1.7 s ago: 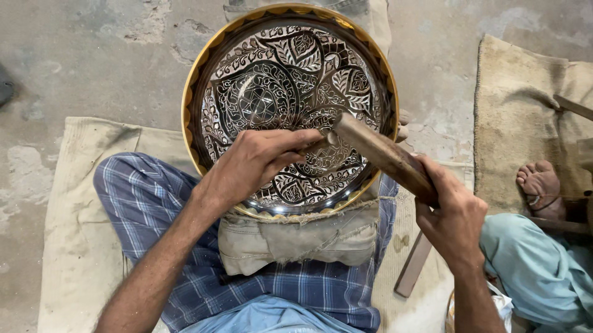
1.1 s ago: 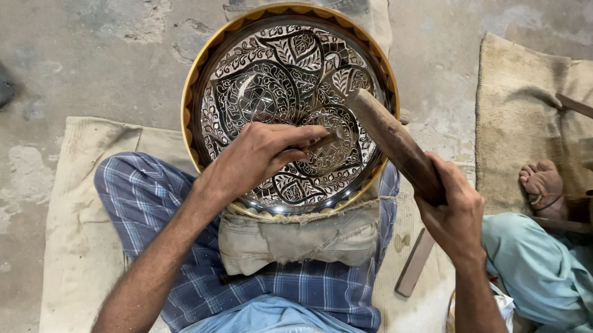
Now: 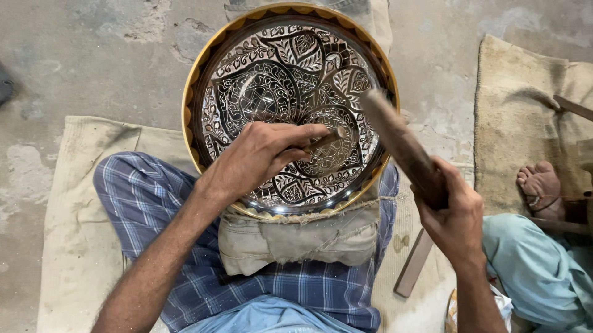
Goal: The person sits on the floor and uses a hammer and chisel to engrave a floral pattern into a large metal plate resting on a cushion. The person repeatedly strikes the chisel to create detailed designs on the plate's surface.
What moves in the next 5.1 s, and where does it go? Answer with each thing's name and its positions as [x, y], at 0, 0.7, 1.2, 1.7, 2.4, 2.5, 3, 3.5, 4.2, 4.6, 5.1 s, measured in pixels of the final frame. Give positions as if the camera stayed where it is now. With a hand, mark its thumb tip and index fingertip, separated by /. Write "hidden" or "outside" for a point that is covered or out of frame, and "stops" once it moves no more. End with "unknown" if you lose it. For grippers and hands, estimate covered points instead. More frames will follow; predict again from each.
wooden mallet stick: [410, 155] [400, 153] [401, 157] [403, 158] [397, 160] [417, 157] [415, 158] [393, 160] [394, 159] [416, 149] [400, 152]
right hand: [416, 193]/[434, 157] [419, 182]/[432, 155] [419, 190]/[430, 158] [424, 192]/[440, 150] [423, 199]/[430, 155] [423, 197]/[439, 153] [422, 194]/[439, 151] [420, 198]/[433, 154] [420, 192]/[434, 152] [426, 184]/[441, 147] [426, 193]/[431, 148]

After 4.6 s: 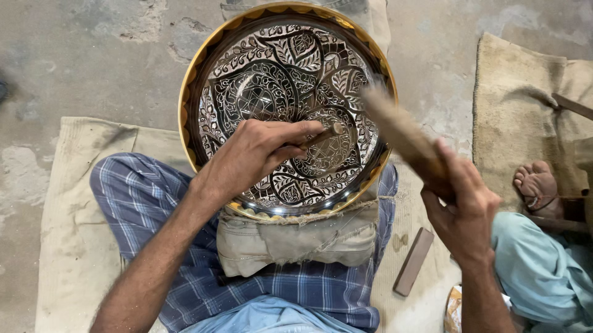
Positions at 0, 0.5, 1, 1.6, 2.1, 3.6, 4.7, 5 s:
wooden mallet stick: [414, 149] [399, 151] [388, 150] [396, 153] [387, 150] [415, 152] [390, 155] [391, 156]
right hand: [424, 184]/[439, 146] [425, 193]/[430, 148] [417, 189]/[422, 148] [419, 194]/[426, 148] [416, 188]/[428, 148] [416, 185]/[428, 150] [420, 191]/[423, 152] [422, 198]/[422, 153]

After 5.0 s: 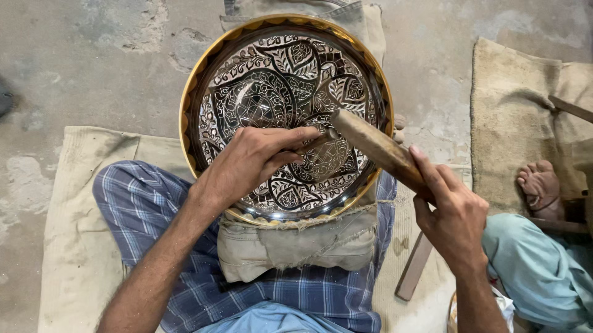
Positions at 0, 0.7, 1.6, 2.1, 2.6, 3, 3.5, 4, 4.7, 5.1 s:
wooden mallet stick: [390, 158] [443, 153] [392, 162] [391, 141] [363, 132] [373, 101] [373, 119] [365, 118] [357, 99] [376, 128]
small metal chisel: [316, 142] [317, 141] [302, 138] [279, 140] [281, 143] [276, 137] [274, 141] [269, 143] stops
left hand: [299, 162]/[321, 132] [299, 160]/[318, 130] [291, 155]/[307, 126] [283, 159]/[278, 127] [282, 156]/[278, 125] [282, 158]/[276, 127] [281, 159]/[272, 127] [282, 160]/[273, 132] stops
right hand: [422, 200]/[421, 155] [414, 193]/[434, 149] [410, 202]/[418, 156] [407, 179]/[421, 137] [415, 144]/[398, 110] [413, 142]/[410, 92] [420, 155]/[408, 103] [409, 150]/[402, 105] [411, 130]/[391, 87] [416, 139]/[385, 104]

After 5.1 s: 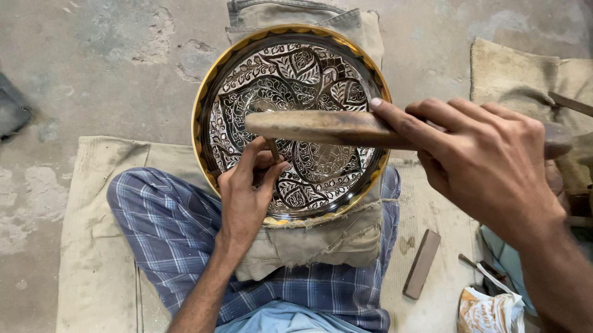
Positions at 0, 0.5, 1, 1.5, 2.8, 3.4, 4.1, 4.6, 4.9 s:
wooden mallet stick: [375, 130] [381, 135] [375, 125] [375, 122] [371, 105] [383, 135] [383, 130] [383, 134] [382, 115]
right hand: [414, 140]/[383, 107] [420, 148]/[387, 117] [417, 141]/[395, 104] [422, 140]/[399, 103] [416, 144]/[401, 94] [420, 148]/[393, 117] [419, 142]/[397, 107] [428, 150]/[400, 115] [431, 145]/[409, 102]

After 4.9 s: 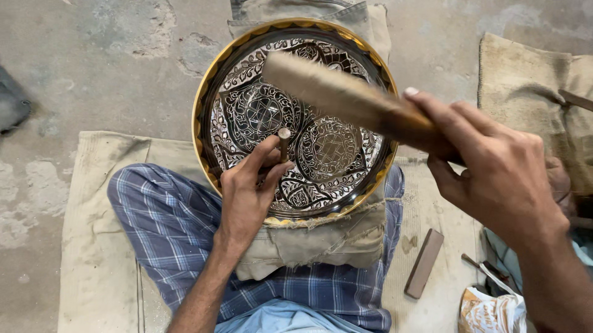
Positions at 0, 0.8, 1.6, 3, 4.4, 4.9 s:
wooden mallet stick: [385, 115] [388, 137] [393, 106] [391, 133] [390, 143] [375, 137]
small metal chisel: [284, 147] [284, 149] [285, 146] [285, 148] [279, 155] [273, 162]
left hand: [286, 165]/[281, 135] [286, 164]/[280, 137] [288, 166]/[283, 137] [287, 164]/[283, 136] [292, 169]/[278, 143] [289, 168]/[270, 151]
right hand: [434, 146]/[412, 102] [428, 151]/[398, 118] [426, 151]/[415, 101] [435, 147]/[408, 111] [429, 171]/[419, 128] [411, 159]/[393, 123]

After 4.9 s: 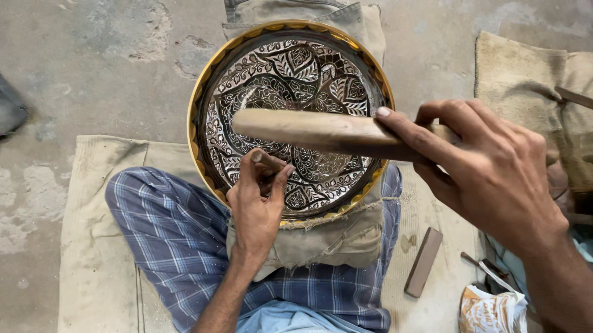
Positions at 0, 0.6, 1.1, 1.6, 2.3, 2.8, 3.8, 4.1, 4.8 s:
wooden mallet stick: [372, 137] [382, 128] [380, 123] [372, 124] [396, 116] [390, 120] [398, 131] [394, 114] [403, 138]
small metal chisel: [271, 163] [272, 157] [271, 155] [274, 154] [291, 153] stops
left hand: [287, 169]/[268, 151] [289, 166]/[275, 153] [288, 166]/[275, 146] [289, 167]/[273, 143] [299, 169]/[291, 141] stops
right hand: [409, 158]/[391, 123] [411, 128]/[371, 102] [415, 130]/[375, 99] [420, 139]/[386, 104] [427, 159]/[424, 100] [429, 158]/[414, 111] [439, 152]/[415, 110] [433, 147]/[417, 109] [447, 155]/[418, 121]

